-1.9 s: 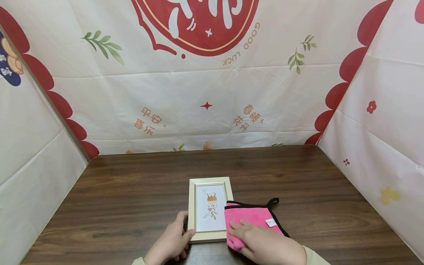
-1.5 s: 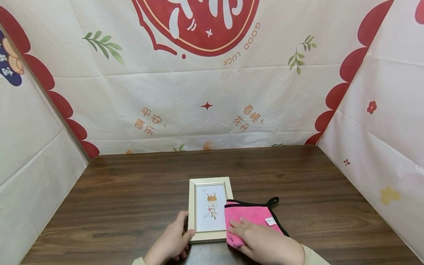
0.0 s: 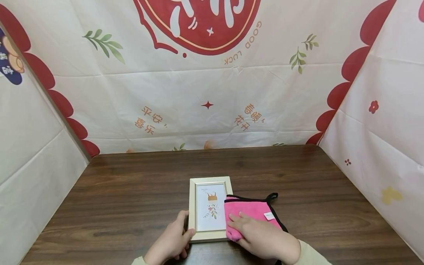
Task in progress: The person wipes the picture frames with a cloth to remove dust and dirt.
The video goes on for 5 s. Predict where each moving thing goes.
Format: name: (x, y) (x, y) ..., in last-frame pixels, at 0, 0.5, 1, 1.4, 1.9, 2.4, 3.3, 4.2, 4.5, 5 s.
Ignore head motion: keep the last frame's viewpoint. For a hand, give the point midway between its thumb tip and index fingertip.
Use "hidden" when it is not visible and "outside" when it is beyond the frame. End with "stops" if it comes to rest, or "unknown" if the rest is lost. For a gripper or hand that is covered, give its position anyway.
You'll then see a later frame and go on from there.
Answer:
pink cloth with black trim: (252, 217) (251, 215) (251, 214) (251, 213) (251, 211) (251, 211) (250, 211) (249, 207) (249, 206) (248, 203)
right hand: (235, 231) (235, 229) (235, 226) (236, 226) (236, 224) (236, 224) (236, 223) (235, 220) (235, 218) (232, 213)

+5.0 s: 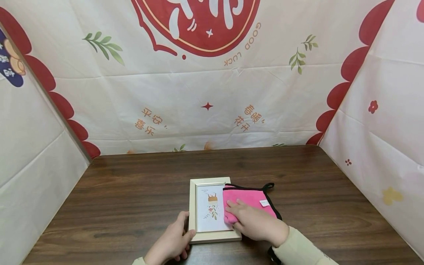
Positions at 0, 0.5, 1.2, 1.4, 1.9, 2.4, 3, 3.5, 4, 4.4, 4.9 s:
pink cloth with black trim: (248, 204) (248, 202) (247, 200) (247, 199) (247, 197) (246, 196) (245, 192) (244, 190) (244, 187) stops

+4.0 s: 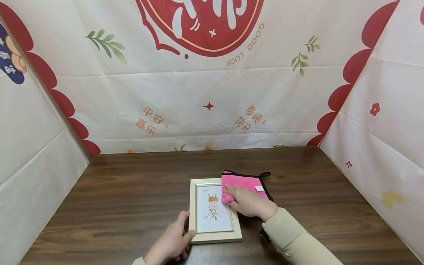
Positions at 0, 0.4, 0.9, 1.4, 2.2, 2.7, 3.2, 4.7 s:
pink cloth with black trim: (244, 188) (244, 186) (244, 185) (243, 183) (243, 181) (242, 180) (242, 179) (234, 179)
right hand: (231, 194) (231, 192) (231, 191) (231, 189) (231, 185) (231, 184) (230, 184) (222, 187)

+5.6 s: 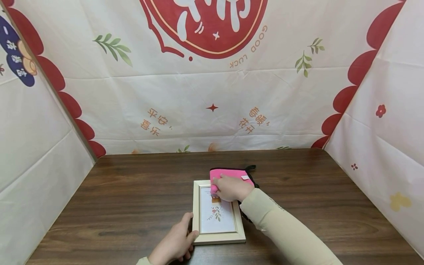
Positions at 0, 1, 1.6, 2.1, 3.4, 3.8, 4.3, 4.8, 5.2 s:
pink cloth with black trim: (231, 180) (225, 180) (221, 179) (219, 179) (214, 180) (213, 180) stops
right hand: (221, 192) (215, 192) (208, 190) (207, 190) (202, 191) (201, 191) (201, 191) (201, 193) (201, 195)

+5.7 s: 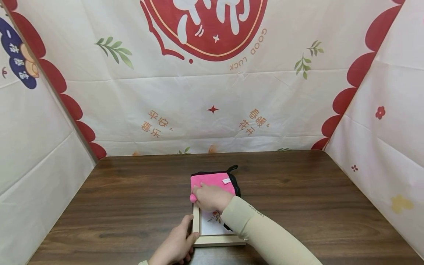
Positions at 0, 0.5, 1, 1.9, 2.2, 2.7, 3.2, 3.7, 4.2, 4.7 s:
pink cloth with black trim: (213, 186) (213, 188) (214, 190) (213, 193) (213, 194) (214, 195) (213, 195) stops
right hand: (201, 200) (200, 199) (200, 202) (199, 206) (200, 208) (199, 208) (199, 210) (200, 212) stops

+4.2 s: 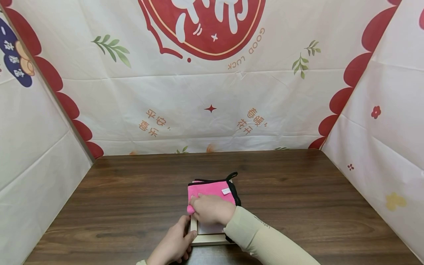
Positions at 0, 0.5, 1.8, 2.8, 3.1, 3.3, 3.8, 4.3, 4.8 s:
pink cloth with black trim: (212, 197) (212, 197) (213, 203) (213, 206) (213, 206) (213, 207) (214, 208) (214, 210) (214, 212)
left hand: (203, 226) (203, 226) (203, 233) (202, 235) stops
right hand: (198, 211) (199, 213) (199, 219) (199, 222) (199, 221) (198, 221) (198, 222) (199, 225) unknown

